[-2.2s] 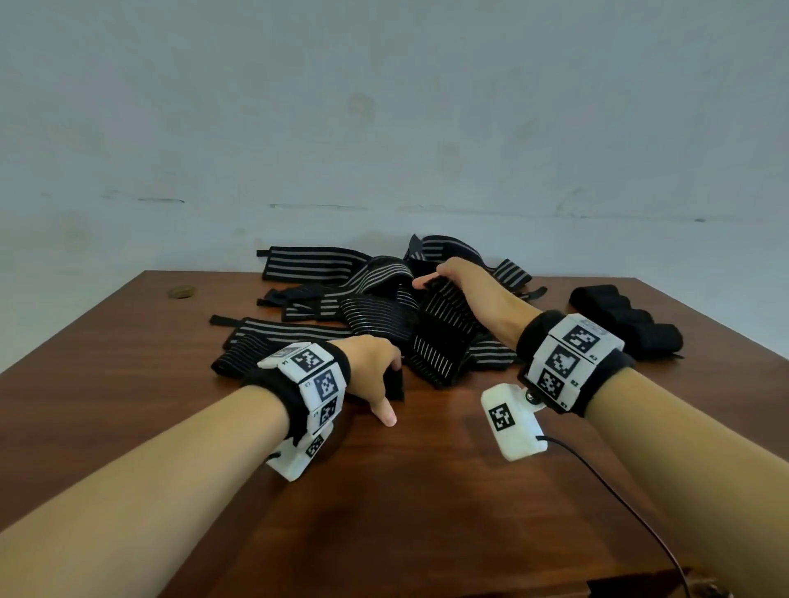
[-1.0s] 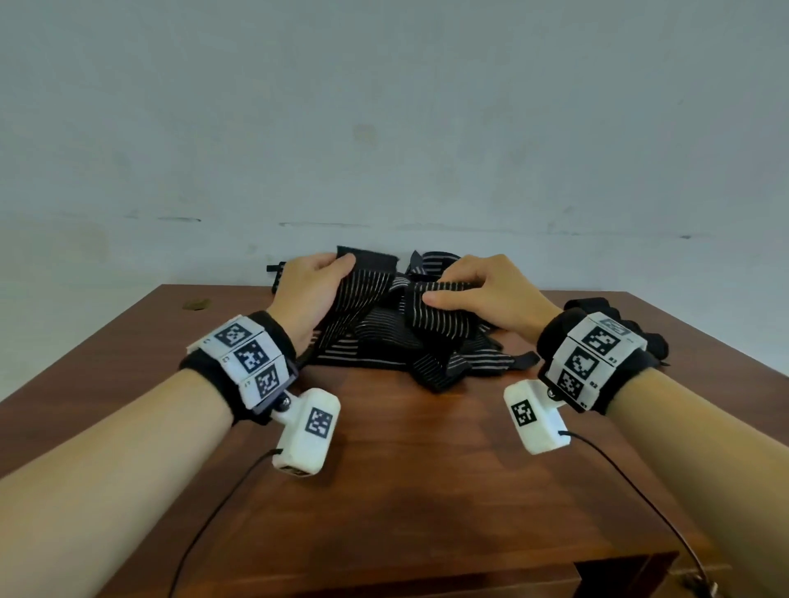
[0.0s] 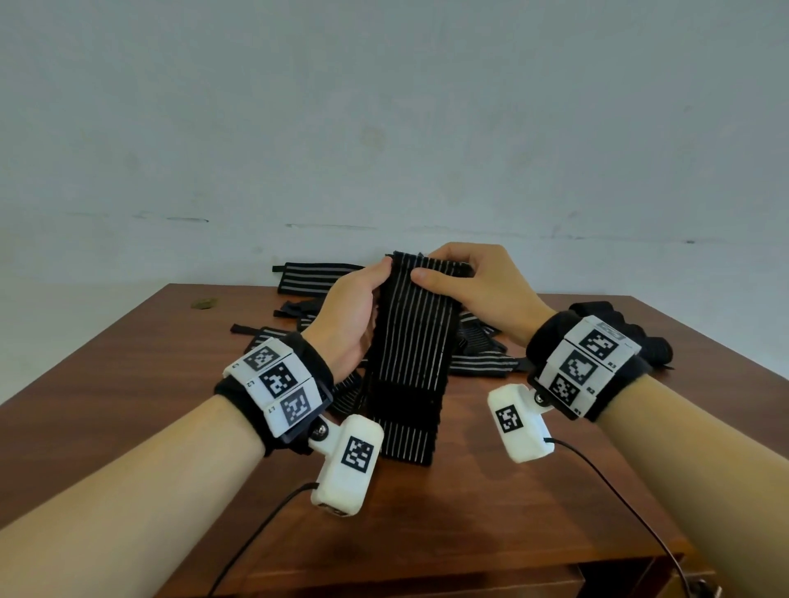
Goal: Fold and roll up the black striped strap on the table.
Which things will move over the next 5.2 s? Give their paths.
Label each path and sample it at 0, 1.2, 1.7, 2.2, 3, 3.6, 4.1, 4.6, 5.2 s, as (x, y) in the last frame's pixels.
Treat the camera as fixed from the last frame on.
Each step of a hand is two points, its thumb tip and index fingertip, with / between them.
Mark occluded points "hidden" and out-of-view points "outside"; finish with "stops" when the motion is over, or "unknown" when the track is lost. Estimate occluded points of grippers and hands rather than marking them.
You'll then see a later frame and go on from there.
black strap with thin stripes: (412, 358) (417, 312) (401, 444) (398, 428) (392, 427) (382, 422) (390, 420) (383, 415) (386, 413)
left hand: (389, 260)/(419, 273) (382, 195)/(393, 195) (373, 310)/(391, 309) (370, 312)/(379, 315) (368, 307)/(384, 321) (354, 316)/(370, 319) (370, 320)/(380, 318) stops
right hand: (418, 271)/(421, 275) (389, 292)/(379, 292) (398, 336)/(389, 381) (391, 324)/(382, 323) (396, 332)/(389, 321) (387, 330)/(385, 321) (399, 331)/(389, 319) (394, 335)/(384, 320) (399, 322)/(391, 322)

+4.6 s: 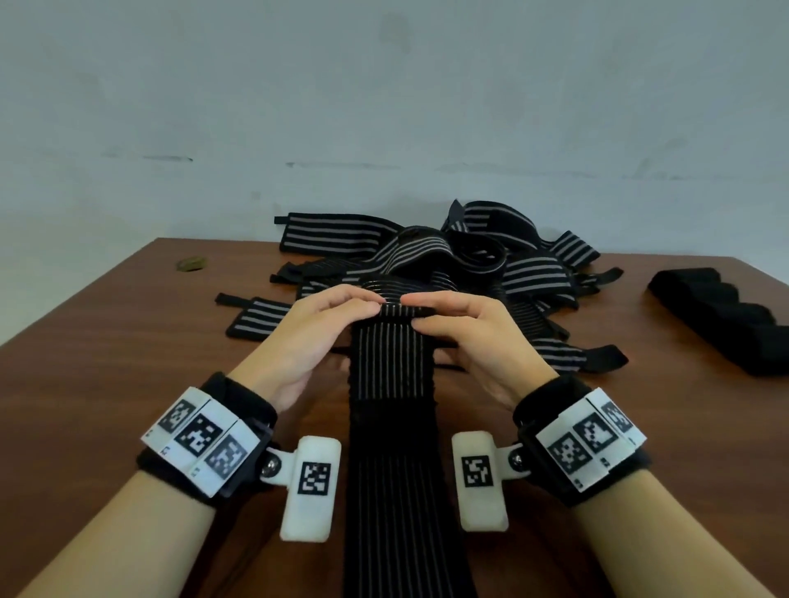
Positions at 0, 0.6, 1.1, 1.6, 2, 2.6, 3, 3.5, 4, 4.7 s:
black strap with thin stripes: (396, 438) (399, 436) (393, 441) (396, 442) (387, 439) (401, 441) (395, 446) (391, 432) (380, 404) (357, 361)
left hand: (374, 303)/(388, 307) (378, 306)/(394, 303) (371, 302)/(387, 310) (374, 322)/(379, 304) (370, 290)/(385, 310) (377, 287)/(396, 300) (375, 289)/(397, 310) (359, 297)/(380, 279) (329, 278)/(339, 245) (284, 271)/(282, 239)
right hand: (415, 324)/(401, 302) (422, 306)/(411, 305) (411, 321)/(405, 301) (413, 312)/(404, 305) (411, 321)/(405, 298) (415, 309)/(409, 294) (412, 324)/(408, 297) (404, 338)/(403, 344) (384, 360)/(365, 344) (368, 387)/(359, 378)

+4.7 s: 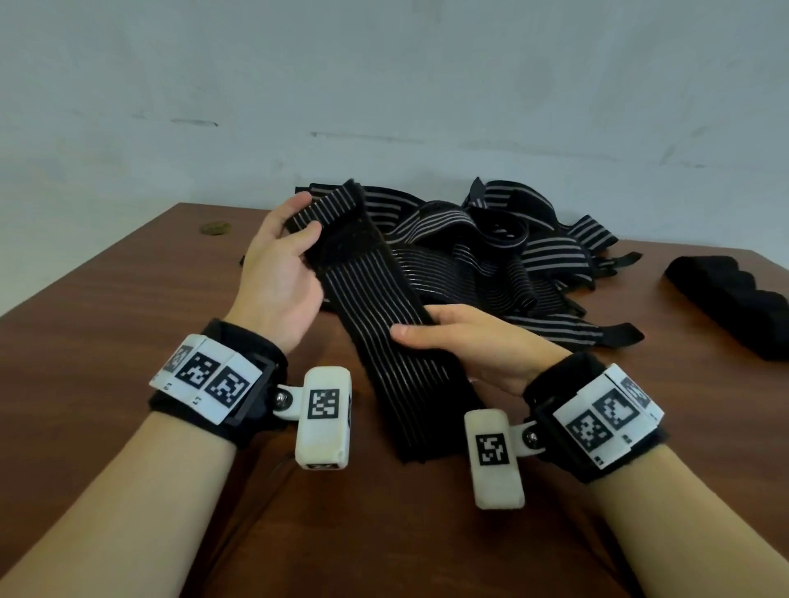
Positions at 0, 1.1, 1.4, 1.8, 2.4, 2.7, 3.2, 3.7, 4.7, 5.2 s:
black strap with thin stripes: (385, 321) (418, 338) (419, 344) (417, 344) (418, 353) (426, 359) (419, 345) (415, 340) (428, 328) (414, 306)
left hand: (317, 230)/(317, 199) (409, 272)/(423, 256) (401, 249)/(429, 268) (390, 258)/(413, 251) (398, 274)/(413, 257) (415, 270)/(433, 287) (414, 247)/(427, 258) (410, 264)/(418, 262) (405, 256)/(433, 281) (409, 277)/(412, 256)
right hand: (396, 344)/(385, 337) (449, 277)/(445, 247) (438, 287)/(435, 252) (453, 261)/(437, 260) (447, 276)/(433, 259) (447, 289)/(434, 262) (440, 271)/(429, 254) (435, 279)/(425, 263) (434, 290)/(430, 255) (436, 277)/(426, 267)

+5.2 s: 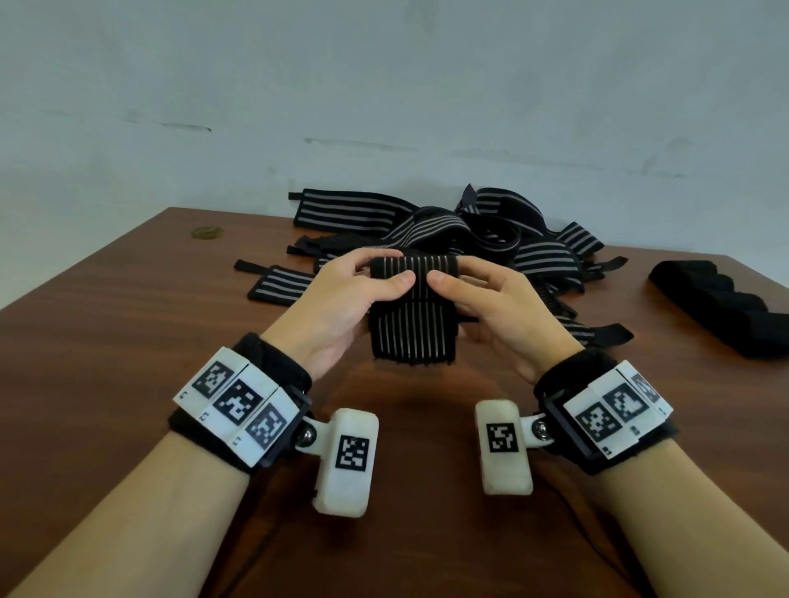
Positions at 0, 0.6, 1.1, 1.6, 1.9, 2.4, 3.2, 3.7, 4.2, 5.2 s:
black strap with thin stripes: (413, 306) (410, 300) (418, 281) (421, 280) (540, 242) outside outside stops
black strap with thin stripes: hidden hidden hidden hidden (527, 291) (527, 291) (527, 291) (490, 293) (448, 207) (361, 144)
left hand: (409, 277)/(411, 257) (398, 269)/(409, 256) (406, 274)/(410, 267) (416, 291)/(409, 261) (533, 236)/(537, 230) outside/(762, 331) outside/(764, 328) (496, 213)/(495, 223) (465, 226)/(422, 182) (329, 101)/(351, 113)
right hand: (435, 277)/(425, 268) (430, 275)/(419, 266) (441, 294)/(428, 260) (440, 285)/(447, 255) (568, 234)/(561, 237) outside outside (516, 316)/(516, 263) (465, 196)/(458, 174) (461, 263)/(465, 247)

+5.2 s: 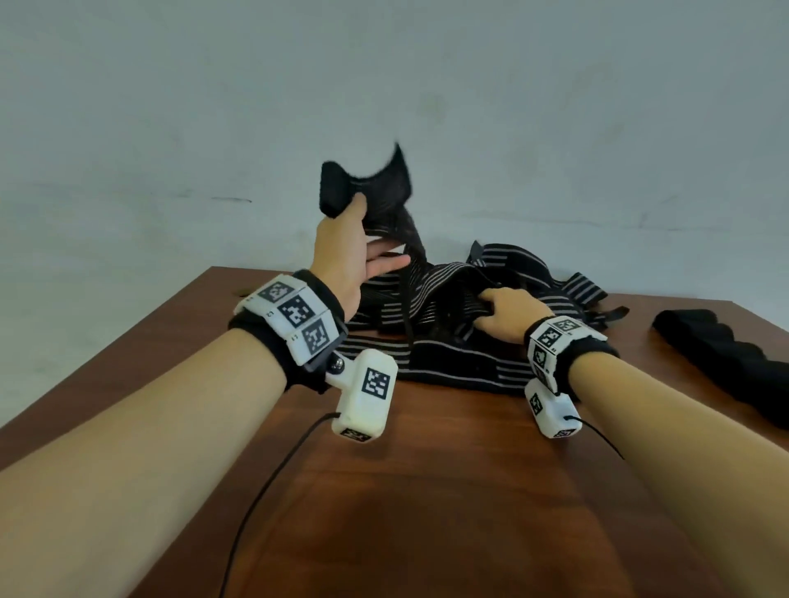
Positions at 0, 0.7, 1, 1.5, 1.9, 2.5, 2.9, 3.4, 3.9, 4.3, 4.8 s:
black strap with thin stripes: (388, 234) (456, 318) (457, 320) (454, 292) (452, 310) (473, 357) (463, 379) (484, 441) (489, 441) (486, 397) (486, 459)
left hand: (362, 199)/(379, 206) (462, 263)/(456, 250) (446, 252)/(440, 247) (344, 220)/(374, 228) (372, 173)/(416, 186) (434, 246)/(442, 285) (414, 303)/(422, 310) (402, 411)/(382, 406) (392, 404)/(402, 401) (413, 270)/(436, 238) (446, 246)/(452, 236)
right hand: (473, 318)/(476, 303) (461, 242)/(461, 255) (457, 266)/(451, 261) (518, 202)/(528, 195) (461, 254)/(462, 259) (479, 224)/(486, 247) (504, 248)/(498, 267) (462, 330)/(468, 320) (478, 314)/(458, 314) (505, 304)/(477, 302) (496, 283)/(492, 270)

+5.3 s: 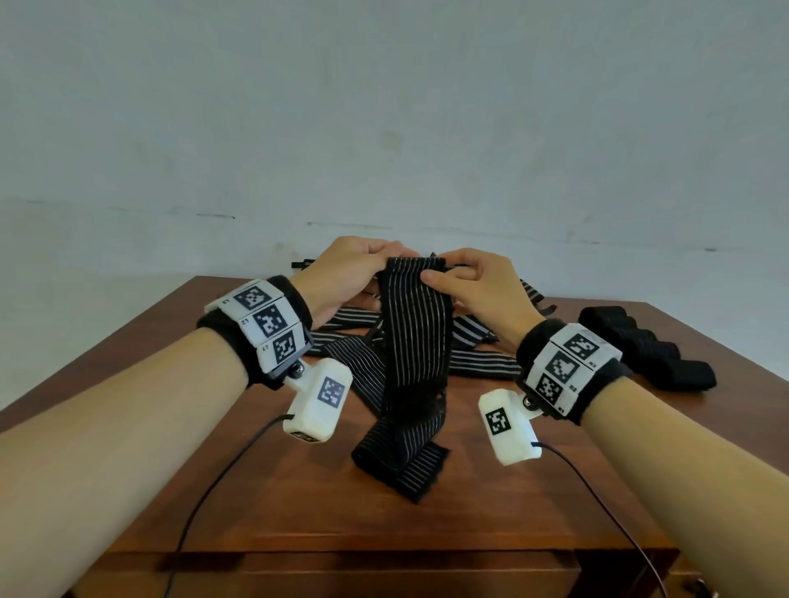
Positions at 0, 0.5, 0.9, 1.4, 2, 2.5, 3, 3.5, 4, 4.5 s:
black strap with thin stripes: (413, 370) (410, 377) (404, 356) (396, 312) (403, 397) (388, 427) (386, 418) (392, 421) (392, 417) (388, 424)
left hand: (400, 249)/(420, 260) (405, 281)/(422, 274) (406, 266)/(417, 264) (379, 192)/(391, 182) (372, 240)/(379, 239) (385, 315)/(399, 320) (368, 318)/(380, 320) (380, 326)/(392, 328) (371, 301)/(387, 318) (366, 316)/(380, 321)
right hand: (426, 274)/(431, 267) (429, 277)/(431, 280) (441, 247)/(433, 256) (399, 313)/(391, 302) (394, 367)/(382, 376) (408, 323)/(399, 322) (391, 321)/(382, 320) (394, 323)/(393, 327) (403, 318)/(393, 311) (395, 329)/(385, 315)

